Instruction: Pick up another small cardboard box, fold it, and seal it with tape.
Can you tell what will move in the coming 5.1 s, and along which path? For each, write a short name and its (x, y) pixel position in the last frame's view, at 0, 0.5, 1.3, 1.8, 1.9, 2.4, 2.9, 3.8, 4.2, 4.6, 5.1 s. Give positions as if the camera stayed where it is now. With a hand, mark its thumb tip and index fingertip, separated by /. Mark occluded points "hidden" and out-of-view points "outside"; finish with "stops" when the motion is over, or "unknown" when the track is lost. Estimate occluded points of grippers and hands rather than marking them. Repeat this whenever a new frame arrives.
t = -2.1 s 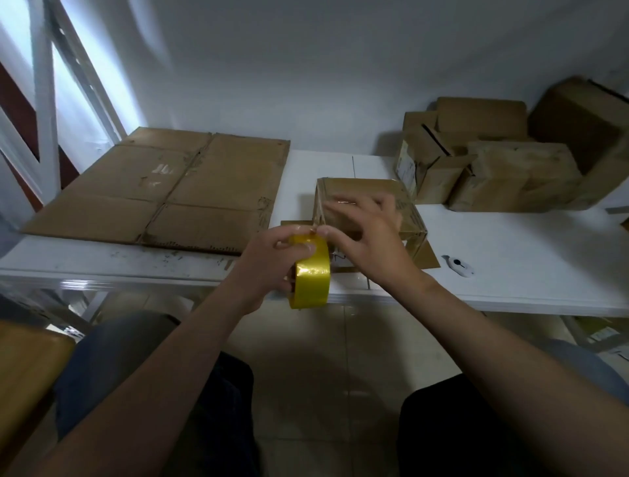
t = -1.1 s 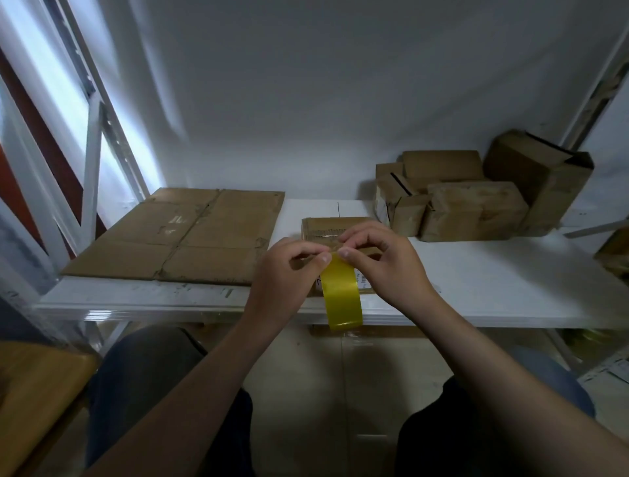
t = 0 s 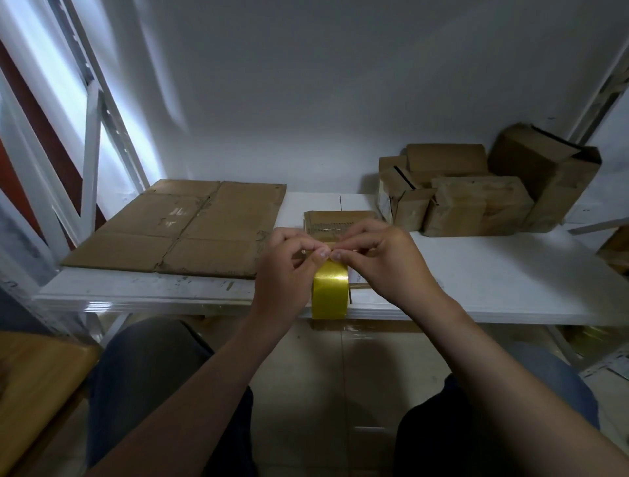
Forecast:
yellow tape roll: (330, 288) (332, 289) (301, 284) (247, 242) (245, 244) (236, 235) stops
small cardboard box: (339, 232) (339, 232) (339, 232) (337, 245) (335, 242) (330, 237) (334, 201) (331, 219) (329, 225) (339, 219) (360, 198)
left hand: (323, 248)/(326, 248) (336, 252)/(319, 235) (313, 253)/(304, 245) (245, 242)/(247, 230) (243, 244)/(246, 233) (302, 221)/(307, 223) (304, 201)/(298, 183) (304, 209)/(292, 189) (298, 223)/(304, 212) (322, 210)/(317, 198) (343, 206)/(339, 173)
right hand: (333, 252)/(329, 251) (339, 246)/(339, 250) (312, 251)/(318, 242) (321, 256)/(312, 238) (318, 254)/(313, 234) (338, 230)/(336, 216) (352, 208)/(377, 175) (354, 228)/(367, 181) (349, 231)/(346, 218) (357, 233)/(342, 215) (349, 212)/(349, 191)

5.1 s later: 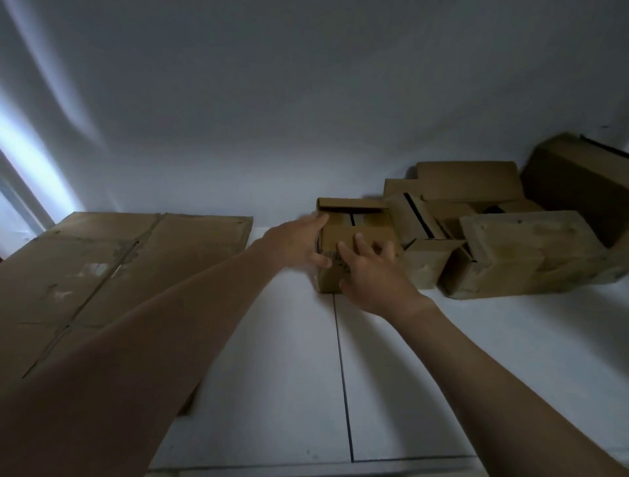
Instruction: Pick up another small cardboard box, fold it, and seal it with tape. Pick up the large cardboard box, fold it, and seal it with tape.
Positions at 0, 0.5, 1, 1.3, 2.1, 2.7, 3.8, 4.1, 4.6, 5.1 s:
yellow tape roll: (135, 360) (135, 360) (169, 347) (239, 352) (365, 390) (371, 359) stops
large cardboard box: (108, 280) (108, 280) (108, 280) (108, 280) (108, 280) (112, 296) (126, 225) (141, 262) (130, 253) (121, 226)
left hand: (333, 265)/(326, 211) (230, 331)/(219, 281) (195, 351)/(212, 348) (252, 363)/(261, 345) (204, 376)/(209, 348) (100, 409)/(136, 358) outside outside outside outside
right hand: (342, 278)/(341, 242) (327, 304)/(327, 276) (351, 360)/(344, 322) (400, 381)/(390, 343) (326, 386)/(319, 350) (199, 384)/(200, 352) (129, 35)/(153, 35) (9, 58)/outside (194, 202)/(174, 179) (254, 260)/(228, 193)

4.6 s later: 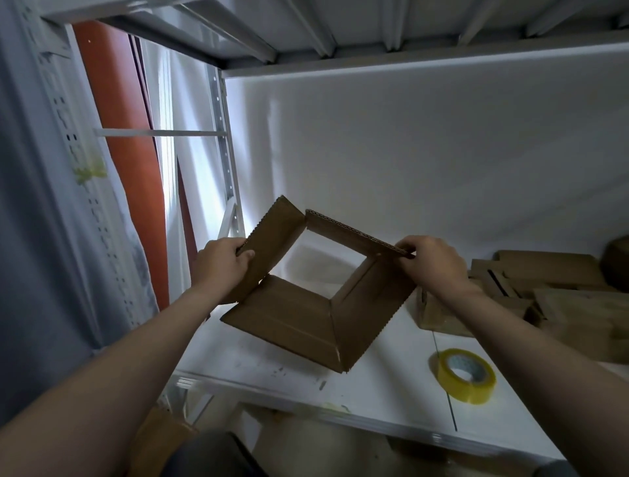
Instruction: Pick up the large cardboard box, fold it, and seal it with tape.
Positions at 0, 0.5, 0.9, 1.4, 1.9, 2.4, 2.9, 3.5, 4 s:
large cardboard box: (319, 287) (317, 273) (313, 277) (311, 275) (312, 276) (305, 281) (305, 282) (303, 277) (296, 273)
left hand: (250, 247)/(249, 249) (235, 246)/(231, 248) (237, 262)/(233, 264) (238, 261)/(236, 262) (235, 268)/(229, 265) (256, 280)/(250, 280) (260, 283)/(250, 279) (275, 274)/(260, 265) (267, 282)/(260, 279)
right hand: (401, 256)/(392, 249) (413, 282)/(405, 255) (372, 292)/(375, 261) (315, 328)/(314, 262) (310, 284)/(305, 245) (307, 296)/(298, 264) (365, 257)/(371, 229) (345, 263)/(342, 241) (308, 278)/(335, 250)

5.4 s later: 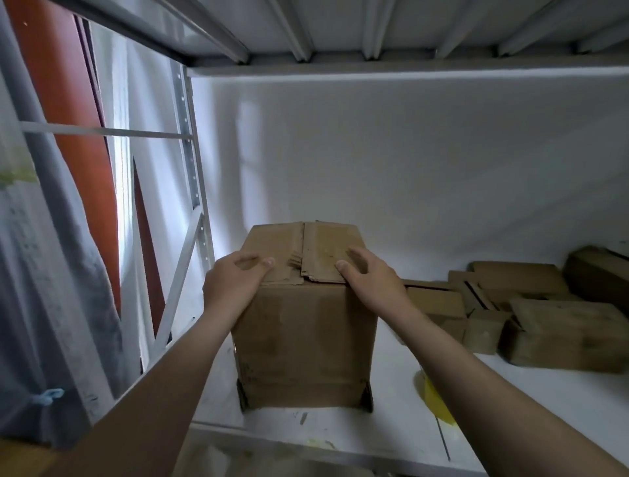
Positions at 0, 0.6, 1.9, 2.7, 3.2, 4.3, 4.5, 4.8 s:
yellow tape roll: (438, 399) (438, 399) (438, 399) (438, 399) (438, 399) (450, 385) (456, 363) (443, 288)
large cardboard box: (305, 315) (291, 312) (289, 357) (304, 374) (352, 379) (348, 372) stops
left hand: (270, 255)/(259, 253) (266, 264)/(261, 256) (271, 315)/(248, 303) (291, 322)/(259, 307) (334, 337)/(301, 325) (394, 328)/(377, 307) (396, 328)/(378, 308) (386, 327)/(373, 307)
right hand: (339, 259)/(348, 245) (333, 280)/(339, 270) (270, 320)/(291, 307) (329, 323)/(333, 299) (375, 330)/(393, 305) (468, 388)/(457, 388) (468, 350)/(467, 354) (464, 280)/(456, 282)

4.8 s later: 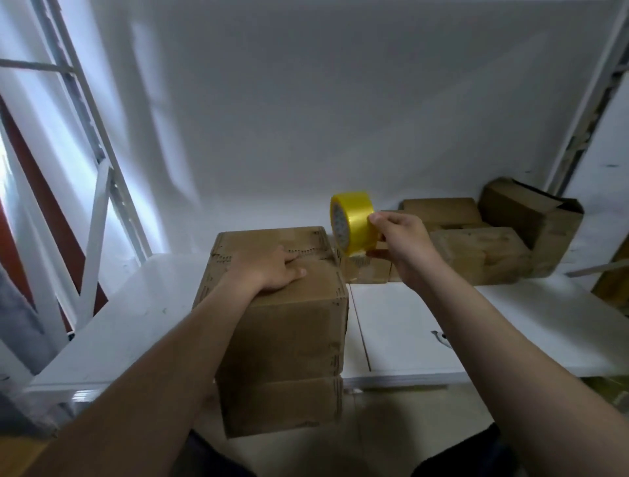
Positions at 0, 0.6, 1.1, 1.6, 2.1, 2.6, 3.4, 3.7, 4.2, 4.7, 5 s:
yellow tape roll: (354, 223) (285, 228) (288, 227) (283, 234) (289, 234) (288, 232) (273, 232) (282, 229) (280, 231) (270, 232) (264, 233)
left hand: (307, 267)/(298, 250) (296, 248)/(281, 246) (282, 242)/(274, 243) (257, 251)/(258, 264) (264, 233)/(266, 245) (254, 231)/(252, 237) (218, 239)/(221, 245) (235, 243)/(233, 246) (208, 244)/(208, 246) (173, 253)/(177, 254) (174, 264)/(177, 265)
right hand: (372, 214)/(367, 217) (296, 210)/(315, 196) (309, 223)/(290, 197) (298, 223)/(285, 197) (309, 231)/(302, 191) (303, 232)/(296, 194) (293, 228)/(273, 196) (293, 236)/(292, 194) (297, 225)/(272, 199) (290, 224)/(263, 199) (288, 229)/(267, 199)

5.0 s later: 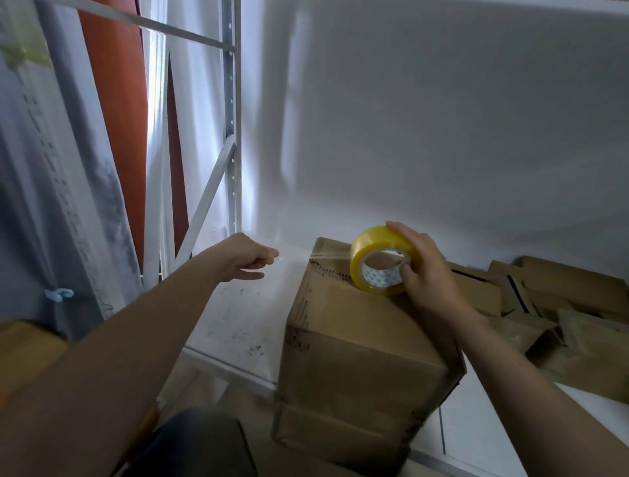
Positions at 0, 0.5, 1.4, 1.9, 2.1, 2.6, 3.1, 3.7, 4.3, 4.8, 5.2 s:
yellow tape roll: (381, 261) (370, 263) (365, 263) (368, 265) (368, 263) (387, 267) (380, 260) (394, 266) (401, 269) (418, 274) (427, 277)
large cardboard box: (366, 346) (366, 346) (366, 346) (362, 349) (361, 349) (363, 351) (345, 344) (336, 342) (340, 343) (340, 346) (343, 348)
left hand: (273, 258)/(274, 259) (264, 273)/(267, 273) (292, 292)/(288, 291) (330, 286)/(313, 258) (339, 290)/(322, 253) (352, 292)/(325, 256) (342, 282)/(321, 248) (344, 285)/(320, 247) (379, 301)/(345, 254) (395, 307)/(356, 259) (407, 311)/(368, 262)
right hand: (402, 261)/(392, 223) (393, 257)/(362, 228) (392, 258)/(359, 231) (394, 259)/(363, 227) (392, 259)/(364, 225) (409, 266)/(387, 231) (395, 265)/(397, 232) (409, 271)/(405, 234) (413, 275)/(413, 236) (431, 280)/(429, 241) (441, 280)/(436, 239)

